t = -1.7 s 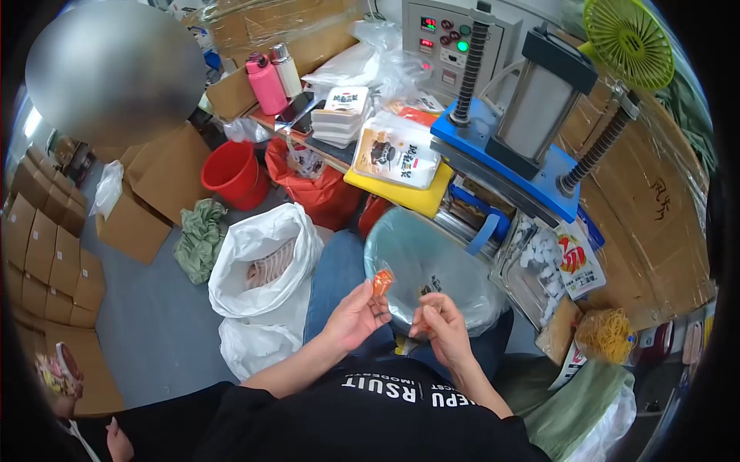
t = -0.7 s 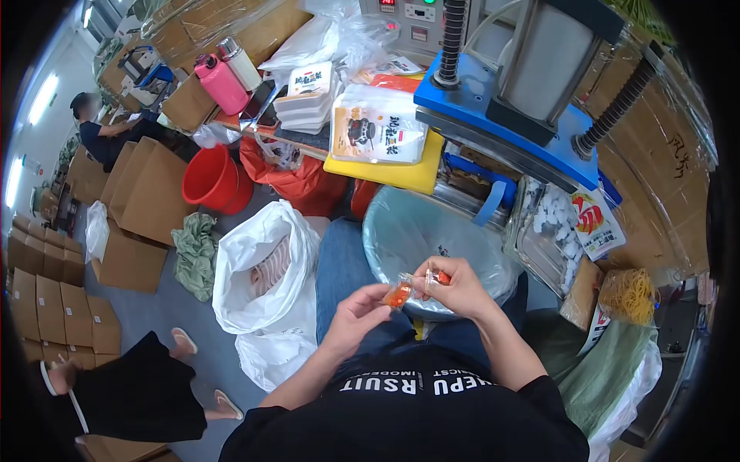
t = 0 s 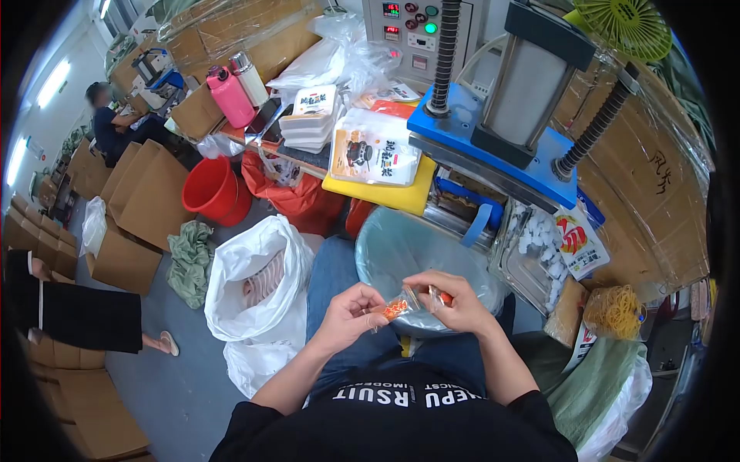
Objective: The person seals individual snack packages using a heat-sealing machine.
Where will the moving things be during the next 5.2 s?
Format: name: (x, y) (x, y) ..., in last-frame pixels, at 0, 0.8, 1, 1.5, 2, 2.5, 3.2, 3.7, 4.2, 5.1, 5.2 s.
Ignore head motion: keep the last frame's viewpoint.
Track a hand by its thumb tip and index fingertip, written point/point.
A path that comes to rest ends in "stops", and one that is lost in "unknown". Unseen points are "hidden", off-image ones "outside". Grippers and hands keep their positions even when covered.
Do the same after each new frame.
orange candy in clear wrapper: (397, 307) (391, 310) (391, 308) (386, 311) (391, 303) (392, 324) (394, 317) (381, 321) (316, 300) (267, 461) (265, 460)
orange candy in clear wrapper: (442, 297) (432, 308) (443, 309) (430, 305) (432, 295) (436, 304) (418, 309) (395, 318) (370, 326) hidden hidden
left hand: (385, 319)/(380, 304) (373, 305)/(381, 295) (372, 301)/(383, 296) (366, 291)/(378, 284) (390, 297)/(397, 289) (387, 303)/(402, 299) (387, 315)/(382, 314) (367, 304)/(365, 306) (294, 281)/(301, 282) outside outside
right hand: (421, 300)/(410, 279) (409, 308)/(407, 303) (421, 307)/(414, 291) (407, 310)/(408, 307) (408, 298)/(405, 299) (410, 309)/(413, 306) (402, 307)/(404, 311) (378, 299)/(380, 303) (345, 334)/(343, 326) outside outside

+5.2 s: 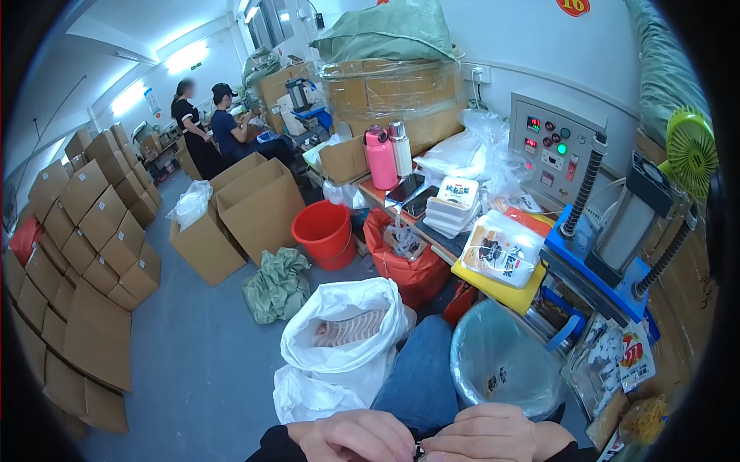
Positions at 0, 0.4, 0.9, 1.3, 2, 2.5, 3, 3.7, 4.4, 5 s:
orange candy in clear wrapper: (417, 453) (418, 456) (419, 460) (386, 385) (362, 323) (394, 255) hidden hidden hidden hidden
orange candy in clear wrapper: hidden hidden hidden hidden (440, 377) (437, 392) (446, 384) (471, 357) (467, 196) hidden
left hand: outside outside outside outside (353, 325)/(355, 322) (390, 254)/(391, 253) (391, 262)/(389, 261) (464, 374)/(469, 355) (471, 203)/(467, 191) (472, 344)/(478, 340)
right hand: outside/(435, 457) outside outside/(431, 459) outside/(409, 461) (413, 386)/(422, 355) (435, 400)/(432, 384) (443, 388)/(444, 376) (467, 358)/(477, 351) (462, 404)/(460, 399) (483, 409)/(492, 394)

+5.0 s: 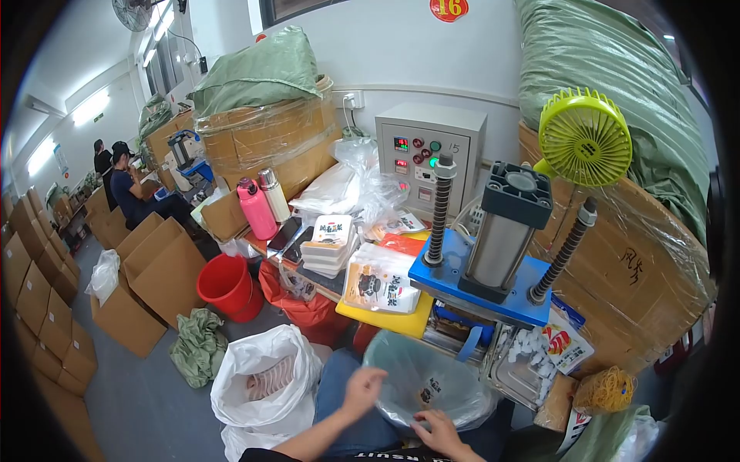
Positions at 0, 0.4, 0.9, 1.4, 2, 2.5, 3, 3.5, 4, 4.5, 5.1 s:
left hand: (375, 376)/(380, 371) (399, 408)/(402, 391) (403, 417)/(401, 407) (411, 422)/(408, 419) (413, 421)/(407, 422) (424, 421)/(412, 421) (413, 426)/(403, 425) (414, 447)/(420, 433) (409, 440)/(415, 433) (417, 401)/(421, 384) (381, 334)/(386, 320)
right hand: (412, 429)/(416, 414) (426, 429)/(424, 428) (432, 434)/(427, 432) (437, 434)/(437, 432) (445, 434)/(441, 432) (456, 433)/(445, 428) (441, 437)/(436, 435) (436, 438)/(429, 436) (434, 445)/(433, 426) (437, 444)/(438, 420) (515, 373)/(521, 354)

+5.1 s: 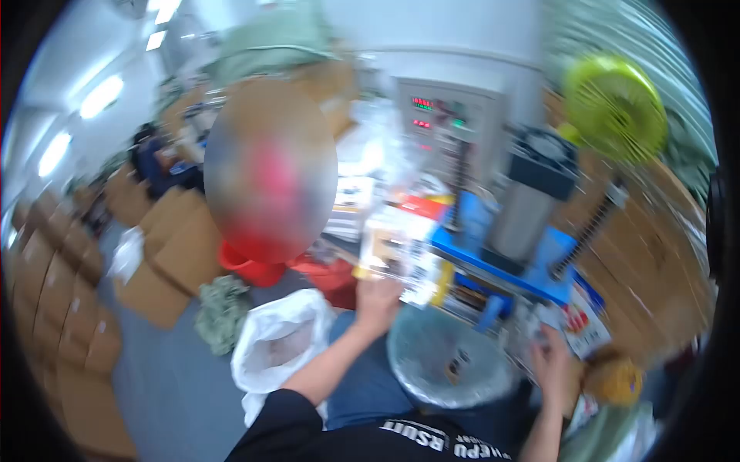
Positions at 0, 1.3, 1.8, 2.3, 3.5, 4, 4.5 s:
printed white and orange pouch: (400, 256) (403, 266) (400, 266) (431, 307) (365, 350) stops
left hand: (399, 301)/(405, 287) (395, 302)/(404, 280) (392, 298)/(399, 283) (416, 314)/(419, 307) (346, 340)/(348, 338) (340, 344)/(343, 337) (346, 348)/(349, 340)
right hand: (530, 352)/(538, 332) (525, 331)/(532, 324) (535, 334)/(536, 325) (522, 348)/(524, 340) (467, 341)/(467, 340) (463, 367)/(463, 366) (443, 380)/(443, 381)

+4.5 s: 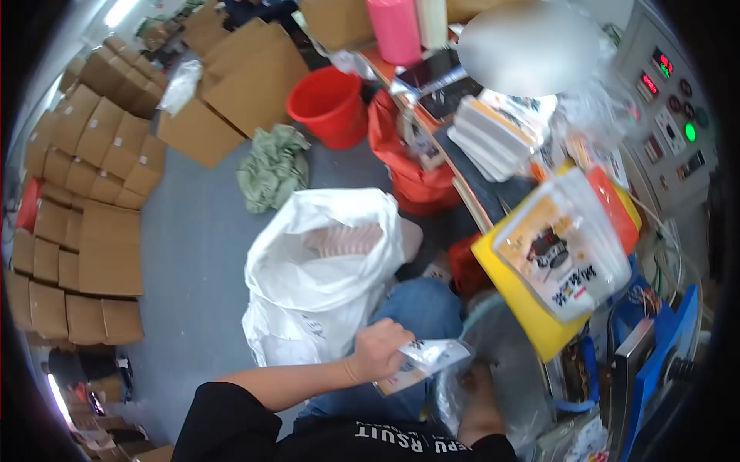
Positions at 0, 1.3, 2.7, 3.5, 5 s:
printed white and orange pouch: (421, 362) (443, 287) outside (549, 435) (530, 455)
printed white and orange pouch: (558, 254) (558, 254) (558, 254) (558, 254) (555, 377)
left hand: (397, 347)/(408, 339) (410, 269)/(414, 272) (499, 461)/(500, 455) (557, 401)/(556, 399) (540, 393)/(546, 389)
right hand: (466, 364)/(466, 363) (473, 398)/(472, 394) outside outside/(590, 455) outside

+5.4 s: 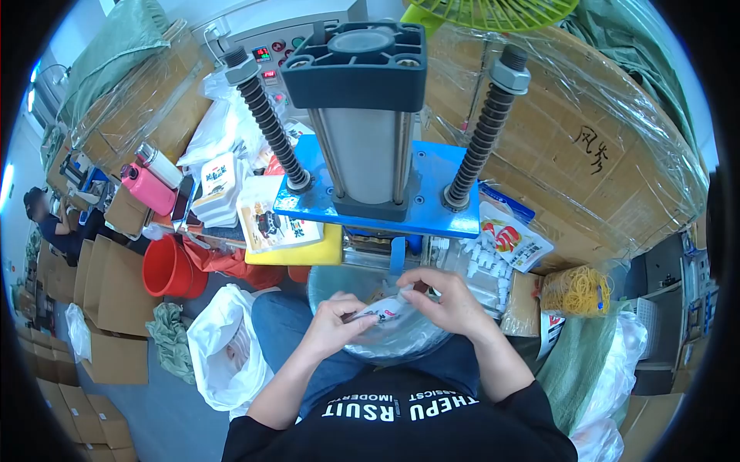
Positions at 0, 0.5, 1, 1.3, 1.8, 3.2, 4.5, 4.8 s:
printed white and orange pouch: (379, 312) (378, 284) (374, 283) (374, 283) (374, 283) hidden hidden hidden
printed white and orange pouch: (279, 221) (279, 221) (279, 221) (296, 251) (309, 243) (379, 285) (381, 304) (381, 304)
printed white and orange pouch: hidden hidden hidden hidden (274, 221) (274, 221) (267, 240) (305, 252)
left hand: (374, 321)/(372, 315) (369, 269)/(372, 267) (325, 250)/(312, 234) (297, 273)/(301, 257) (307, 265)/(304, 258) (371, 268)/(374, 264) (292, 270)/(292, 259) (305, 275)/(304, 265)
right hand: (407, 295)/(402, 283) (446, 278)/(441, 274) (457, 253)/(455, 243) (483, 263)/(479, 252) (469, 271)/(467, 260) (480, 299)/(481, 282) (482, 285)/(484, 265) (469, 280)/(466, 270)

